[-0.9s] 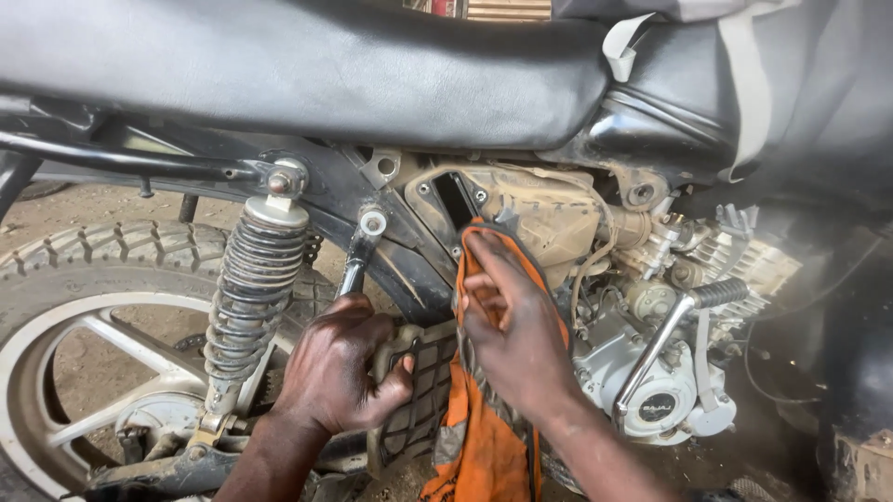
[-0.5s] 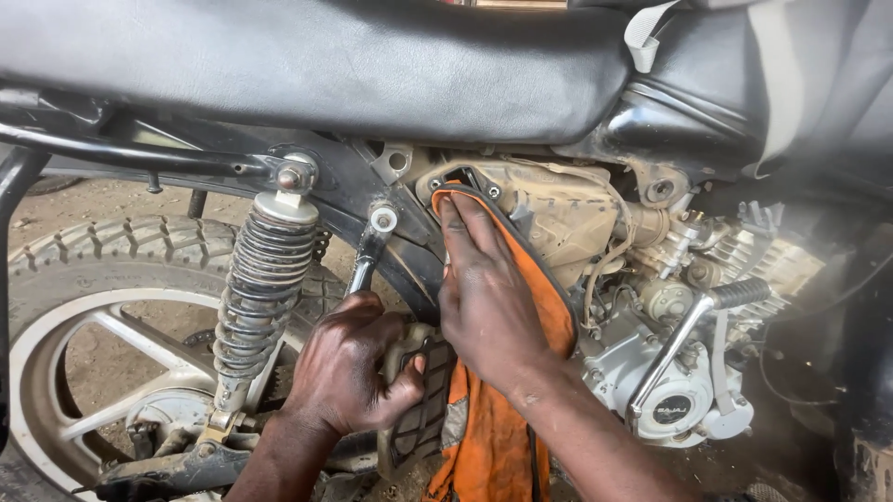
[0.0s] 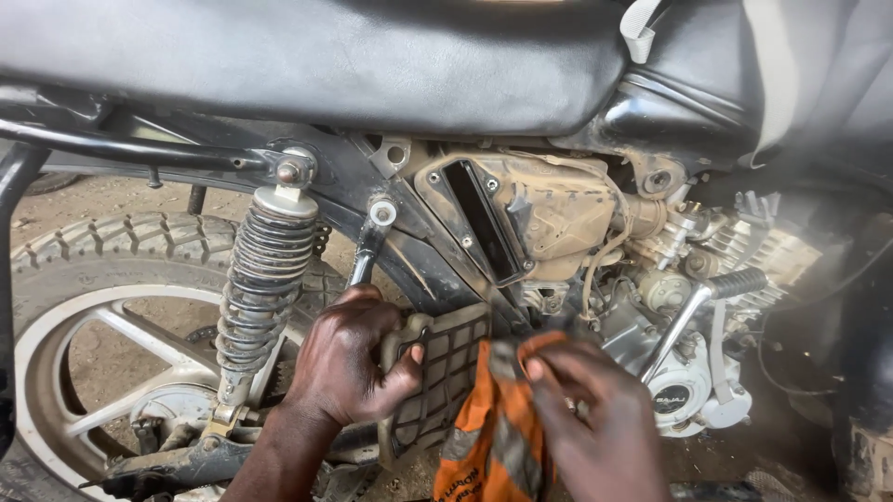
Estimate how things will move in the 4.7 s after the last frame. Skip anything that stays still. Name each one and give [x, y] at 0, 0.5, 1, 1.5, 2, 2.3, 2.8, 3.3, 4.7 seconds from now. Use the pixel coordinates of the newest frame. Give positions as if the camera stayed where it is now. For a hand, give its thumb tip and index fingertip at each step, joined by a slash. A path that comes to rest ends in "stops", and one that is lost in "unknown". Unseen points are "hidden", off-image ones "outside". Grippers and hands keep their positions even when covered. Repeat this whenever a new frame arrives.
foam air filter with black grid: [434, 379] [469, 371] [406, 380] [501, 370] [534, 264] [522, 238] [492, 236] [485, 237] [474, 217]
left hand: [419, 352]/[377, 358] [420, 324]/[383, 343] [417, 357]/[395, 362] [420, 389]/[410, 342] [420, 353]/[407, 339] [420, 352]/[407, 340] [448, 263]/[456, 232] [483, 201]/[506, 217] [481, 172]/[481, 198]
right hand: [533, 379]/[513, 364] [503, 415]/[523, 469] [417, 296]/[418, 331] [512, 378]/[505, 393] [537, 362]/[584, 249] [543, 334]/[599, 211] [518, 308]/[528, 262] [489, 286]/[491, 209] [472, 260]/[485, 215]

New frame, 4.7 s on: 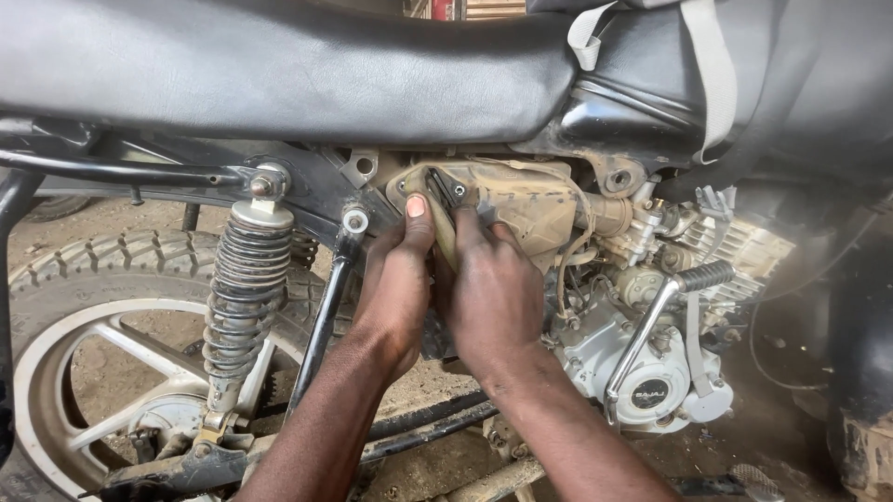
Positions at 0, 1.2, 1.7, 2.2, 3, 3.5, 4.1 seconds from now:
foam air filter with black grid: [441, 226] [460, 233] [458, 231] [457, 228] [449, 214] stops
left hand: [436, 183]/[449, 208] [438, 196]/[435, 222] [435, 194]/[429, 225] [433, 190]/[429, 224] [483, 253]/[436, 251] [486, 259]/[448, 256] [465, 257]/[454, 249]
right hand: [443, 267]/[455, 224] [479, 298]/[491, 279] [471, 295]/[486, 280] [476, 292]/[500, 304] [490, 279]/[507, 300] [492, 272]/[506, 293] [495, 269]/[498, 287]

